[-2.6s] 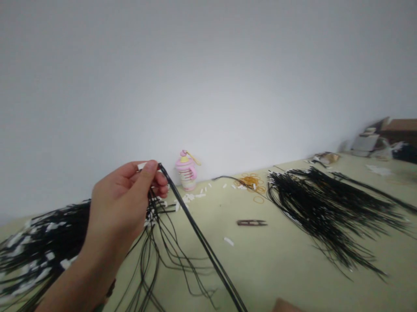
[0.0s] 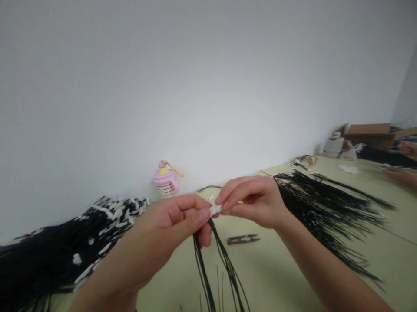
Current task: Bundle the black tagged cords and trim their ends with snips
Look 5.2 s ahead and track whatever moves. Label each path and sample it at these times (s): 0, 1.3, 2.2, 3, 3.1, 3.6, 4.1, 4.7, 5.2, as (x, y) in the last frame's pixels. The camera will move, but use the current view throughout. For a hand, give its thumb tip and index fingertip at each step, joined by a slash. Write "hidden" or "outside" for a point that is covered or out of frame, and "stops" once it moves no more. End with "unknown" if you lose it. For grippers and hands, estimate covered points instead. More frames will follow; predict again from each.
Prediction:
bundle of black cords with white tag: (210, 260) (184, 255) (188, 254) (186, 255) (186, 256) (187, 256) (192, 256) (195, 251) (183, 255)
small white plastic connector: (216, 210) (191, 192) (199, 191) (200, 191) (199, 191) (200, 191) (205, 194) (201, 188) (208, 192)
left hand: (211, 208)/(207, 237) (181, 192)/(175, 211) (191, 193)/(186, 217) (191, 193)/(191, 213) (191, 193)/(191, 213) (190, 193)/(189, 214) (196, 199)/(187, 225) (190, 190)/(185, 211) (202, 195)/(201, 205)
right hand: (224, 215)/(223, 210) (254, 202)/(249, 200) (222, 212)/(228, 224) (220, 215)/(226, 226) (221, 215)/(227, 226) (220, 215)/(225, 226) (215, 207)/(217, 216) (216, 207)/(217, 211) (210, 196)/(214, 195)

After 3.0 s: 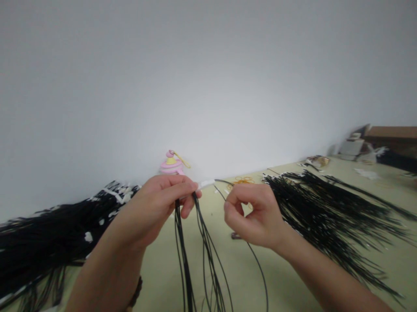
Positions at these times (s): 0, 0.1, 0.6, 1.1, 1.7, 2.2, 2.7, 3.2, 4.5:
bundle of black cords with white tag: (194, 247) (194, 248) (193, 248) (199, 248) (202, 243) (190, 246) (209, 243) (213, 244) (195, 244)
small white plastic connector: (207, 183) (206, 183) (206, 184) (212, 187) (209, 181) (217, 184) (216, 180) (217, 182) (205, 181)
left hand: (200, 183)/(199, 204) (200, 183)/(199, 203) (199, 184)/(197, 205) (205, 190)/(195, 215) (199, 180)/(193, 201) (214, 185)/(213, 196) (209, 180)/(204, 199) (211, 181)/(206, 199) (196, 181)/(199, 195)
right hand: (230, 209)/(236, 221) (231, 209)/(237, 221) (229, 208)/(235, 221) (226, 200)/(227, 210) (225, 200)/(226, 204) (219, 189)/(222, 188) (231, 194)/(230, 189) (217, 206)/(217, 213) (229, 198)/(240, 213)

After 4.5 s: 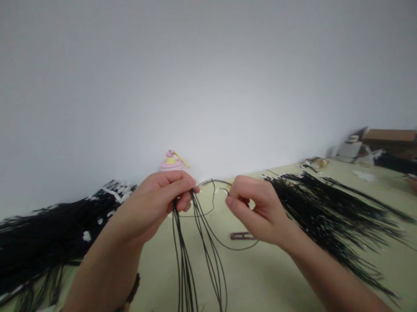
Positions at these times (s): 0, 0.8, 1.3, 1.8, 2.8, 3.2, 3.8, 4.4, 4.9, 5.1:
bundle of black cords with white tag: (195, 243) (207, 244) (203, 244) (202, 245) (209, 244) (209, 243) (185, 237) (208, 237) (216, 239) (216, 239)
small white plastic connector: (205, 180) (213, 184) (212, 184) (216, 189) (218, 183) (217, 181) (199, 172) (211, 176) (218, 178) (218, 179)
left hand: (196, 181)/(199, 195) (207, 185)/(196, 208) (206, 185)/(198, 204) (210, 188)/(197, 212) (212, 181)/(206, 200) (209, 180)/(204, 197) (194, 172)/(187, 189) (201, 172)/(200, 189) (209, 178)/(208, 195) (209, 180)/(208, 195)
right hand: (229, 197)/(239, 212) (226, 193)/(233, 213) (227, 189)/(242, 202) (228, 198)/(225, 205) (228, 193)/(224, 197) (227, 191)/(221, 194) (217, 214)/(221, 222) (219, 208)/(228, 217) (219, 204)/(219, 214) (220, 203)/(221, 216)

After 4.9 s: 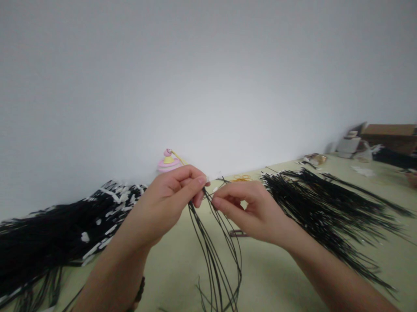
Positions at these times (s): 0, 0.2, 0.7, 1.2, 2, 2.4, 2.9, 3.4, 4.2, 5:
bundle of black cords with white tag: (213, 238) (212, 238) (209, 238) (212, 238) (203, 235) (194, 236) (207, 235) (203, 240) (203, 241) (200, 244)
small white plastic connector: (215, 177) (214, 177) (212, 174) (215, 174) (200, 170) (194, 174) (210, 177) (211, 180) (210, 182) (212, 185)
left hand: (206, 177)/(204, 194) (206, 178)/(205, 194) (203, 176)/(204, 189) (210, 177)/(211, 189) (194, 173)/(196, 185) (189, 173)/(189, 186) (203, 178)/(200, 199) (204, 179)/(204, 197) (206, 183)/(203, 199) (206, 186)/(194, 211)
right hand: (216, 203)/(216, 213) (216, 202)/(218, 215) (215, 215)/(215, 205) (211, 203)/(212, 206) (309, 146)/(280, 169) (400, 105)/(375, 108) (222, 202)/(238, 217) (222, 199)/(237, 215) (225, 199)/(235, 211) (222, 200)/(222, 206)

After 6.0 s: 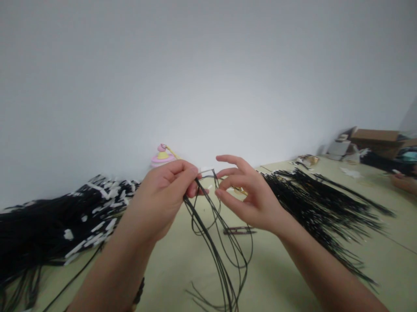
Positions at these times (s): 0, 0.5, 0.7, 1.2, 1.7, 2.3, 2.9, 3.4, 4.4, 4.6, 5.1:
bundle of black cords with white tag: (212, 232) (183, 233) (184, 234) (204, 234) (200, 234) (193, 230) (197, 237) (199, 236) (197, 242) stops
small white plastic connector: (205, 171) (192, 161) (197, 165) (210, 172) (204, 173) (194, 167) (203, 173) (204, 173) (212, 182) stops
left hand: (198, 169)/(197, 186) (183, 163)/(176, 185) (190, 164)/(177, 195) (202, 171)/(204, 185) (197, 170)/(193, 188) (190, 168)/(190, 179) (198, 172)/(198, 185) (197, 171)/(199, 184) (205, 184)/(198, 202) (206, 185)/(198, 204) (208, 183)/(202, 199)
right hand: (220, 193)/(222, 199) (213, 202)/(217, 205) (213, 201)/(221, 205) (204, 206)/(202, 211) (230, 205)/(219, 188) (329, 130)/(330, 139) (220, 191)/(228, 209) (220, 192)/(232, 208) (224, 192)/(230, 206) (224, 195)/(226, 210) (221, 191)/(223, 202)

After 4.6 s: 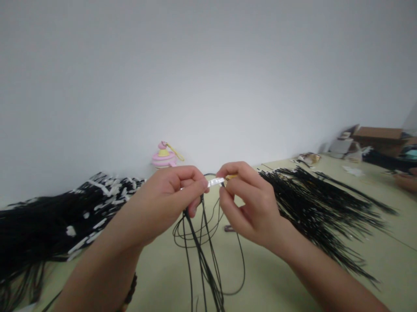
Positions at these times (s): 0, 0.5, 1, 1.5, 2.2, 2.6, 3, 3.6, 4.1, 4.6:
bundle of black cords with white tag: (200, 243) (200, 241) (213, 228) (183, 226) (180, 231) (198, 233) (206, 232) (203, 230) (195, 227) (192, 224)
small white plastic connector: (216, 182) (214, 181) (204, 163) (199, 162) (199, 164) (201, 160) (207, 165) (200, 163) (197, 160) (190, 155)
left hand: (207, 183)/(200, 202) (209, 180)/(203, 197) (195, 161)/(195, 177) (191, 160)/(191, 178) (190, 161)/(183, 185) (192, 163)/(190, 179) (198, 166)/(197, 180) (194, 164)/(192, 175) (190, 163)/(188, 172) (183, 159)/(184, 168)
right hand: (225, 193)/(228, 208) (223, 189)/(224, 200) (221, 188)/(223, 194) (215, 201)/(216, 209) (208, 204)/(208, 208) (219, 227)/(228, 244) (213, 216)/(211, 217) (221, 213)/(221, 221) (326, 197)/(314, 185) (260, 200)/(251, 178)

